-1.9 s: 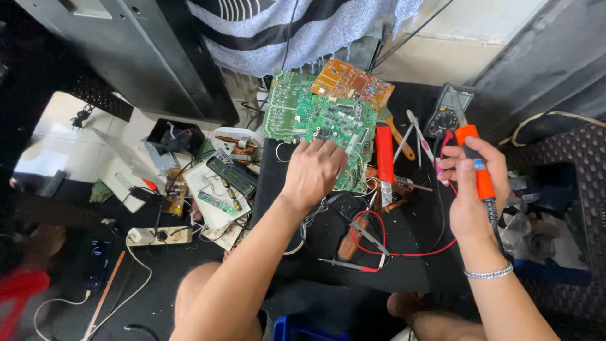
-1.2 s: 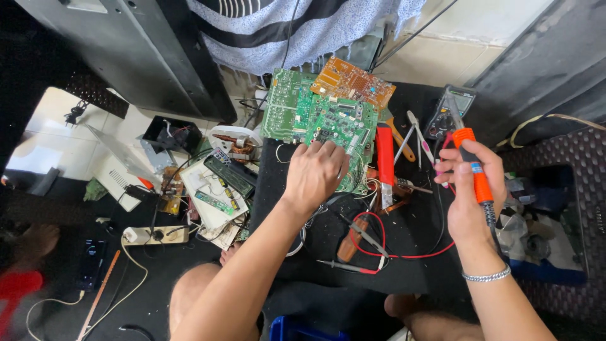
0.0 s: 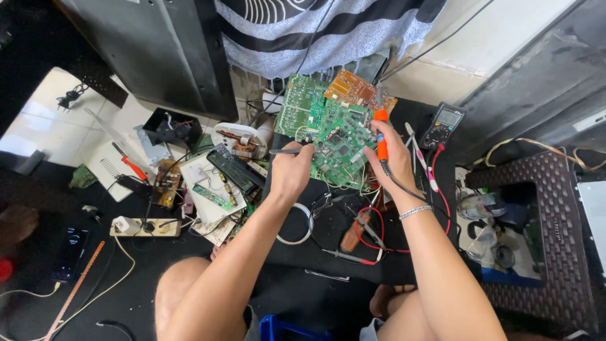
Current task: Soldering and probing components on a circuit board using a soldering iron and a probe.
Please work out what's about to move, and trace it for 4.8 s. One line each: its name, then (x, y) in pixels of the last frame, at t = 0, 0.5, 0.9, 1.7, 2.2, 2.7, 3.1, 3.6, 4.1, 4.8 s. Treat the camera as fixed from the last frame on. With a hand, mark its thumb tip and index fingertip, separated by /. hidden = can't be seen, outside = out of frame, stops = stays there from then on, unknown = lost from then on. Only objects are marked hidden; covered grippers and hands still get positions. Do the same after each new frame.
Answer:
orange soldering iron: (382, 127) (406, 141) (408, 160) (435, 167) (444, 167) (442, 168) (442, 169) (442, 169) (437, 176) (413, 190)
metal tweezers: (285, 152) (318, 150) (356, 182) (348, 170) (341, 161) (338, 159) stops
small green circuit board: (343, 144) (353, 146) stops
left hand: (310, 148)/(310, 154) (334, 148)/(324, 151) (376, 182)/(377, 177) (367, 172)/(369, 163) (353, 165)/(354, 156) (353, 161)/(353, 154) stops
right hand: (366, 148)/(373, 121) (384, 159)/(395, 136) (389, 179)/(396, 160) (414, 182)/(422, 167) (426, 183)/(435, 168) (425, 184)/(433, 170) (426, 185)/(434, 171) (427, 186)/(433, 172) (434, 194)/(426, 179) (420, 197)/(408, 189)

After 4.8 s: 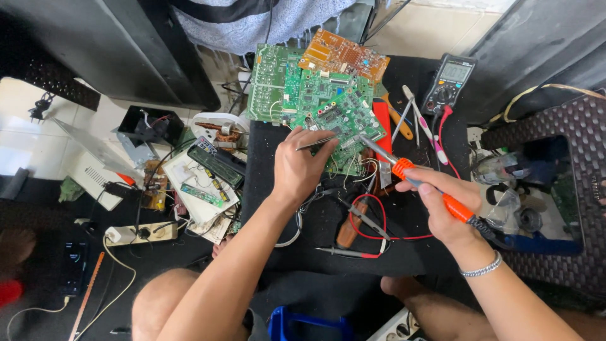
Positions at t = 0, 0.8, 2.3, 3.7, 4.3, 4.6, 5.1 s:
right hand: (421, 183)/(405, 173) (410, 183)/(395, 176) (408, 185)/(394, 175) stops

